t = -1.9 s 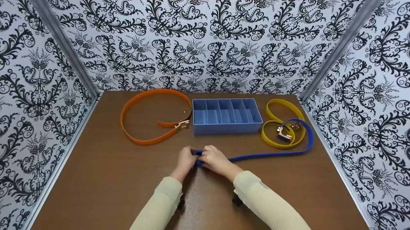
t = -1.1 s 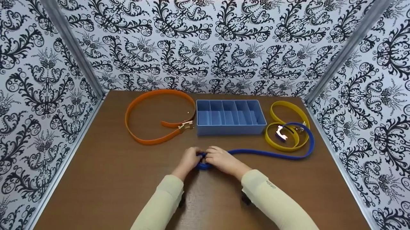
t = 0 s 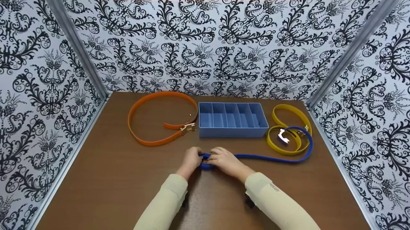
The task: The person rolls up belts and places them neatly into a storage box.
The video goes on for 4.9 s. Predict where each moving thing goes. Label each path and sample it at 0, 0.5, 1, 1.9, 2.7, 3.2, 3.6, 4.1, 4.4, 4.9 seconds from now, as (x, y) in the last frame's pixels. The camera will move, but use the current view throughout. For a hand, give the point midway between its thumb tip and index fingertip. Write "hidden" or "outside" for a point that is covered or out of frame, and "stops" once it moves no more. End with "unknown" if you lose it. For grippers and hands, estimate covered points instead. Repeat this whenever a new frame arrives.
blue belt: (258, 157) (258, 161) (257, 167) (256, 166) (254, 162) (253, 164) (254, 170) (251, 158) (250, 159) (252, 166)

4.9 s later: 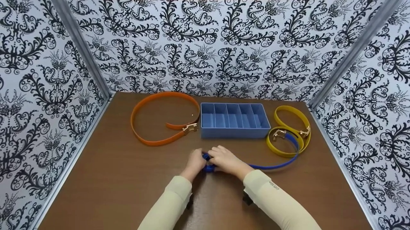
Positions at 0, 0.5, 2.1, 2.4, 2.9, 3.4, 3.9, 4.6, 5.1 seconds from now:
blue belt: (254, 167) (251, 161) (246, 158) (245, 161) (246, 154) (242, 154) (243, 157) stops

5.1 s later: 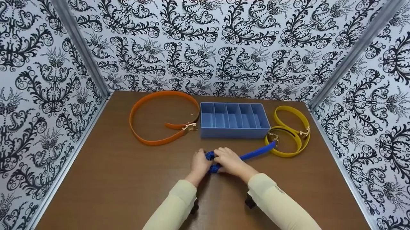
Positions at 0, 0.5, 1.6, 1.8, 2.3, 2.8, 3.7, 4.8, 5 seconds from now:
blue belt: (243, 157) (247, 158) (247, 153) (247, 154) (244, 154) (235, 160) (233, 161) (226, 166) (225, 167)
left hand: (212, 158) (212, 159) (215, 156) (219, 156) (222, 158) (222, 158) (222, 159) (216, 163) (216, 163)
right hand: (218, 170) (219, 172) (222, 168) (223, 168) (224, 166) (245, 156) (258, 151) (246, 157) (240, 161)

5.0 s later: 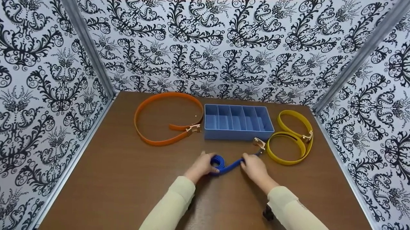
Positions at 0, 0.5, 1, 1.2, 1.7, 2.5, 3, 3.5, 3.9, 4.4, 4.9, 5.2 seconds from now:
blue belt: (228, 169) (222, 166) (221, 163) (221, 164) (218, 161) (215, 166) (216, 163) (216, 166) (217, 167) (217, 168) stops
right hand: (243, 163) (229, 168) (224, 171) (223, 172) (219, 173) (218, 174) (218, 174) (218, 175) (219, 175) (218, 176) (222, 175) (222, 174)

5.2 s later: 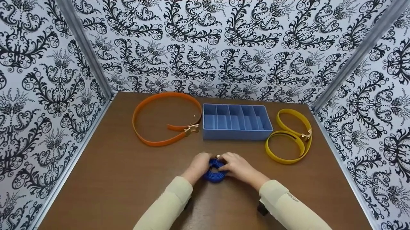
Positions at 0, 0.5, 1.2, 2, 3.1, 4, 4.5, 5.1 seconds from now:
blue belt: (216, 171) (216, 168) (216, 167) (214, 152) (217, 151) (211, 128) (214, 115) (213, 118)
left hand: (214, 164) (216, 174) (213, 171) (214, 155) (216, 155) (209, 138) (212, 123) (213, 124)
right hand: (221, 174) (219, 175) (220, 171) (223, 146) (227, 149) (237, 135) unknown

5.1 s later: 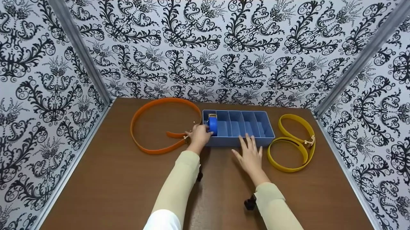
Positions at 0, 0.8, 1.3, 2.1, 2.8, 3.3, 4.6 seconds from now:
orange belt: (166, 126) (166, 126) (166, 126) (166, 126) (166, 127) (164, 127) (167, 136)
left hand: (213, 132) (213, 133) (209, 130) (191, 136) (179, 147) (177, 150) (187, 165)

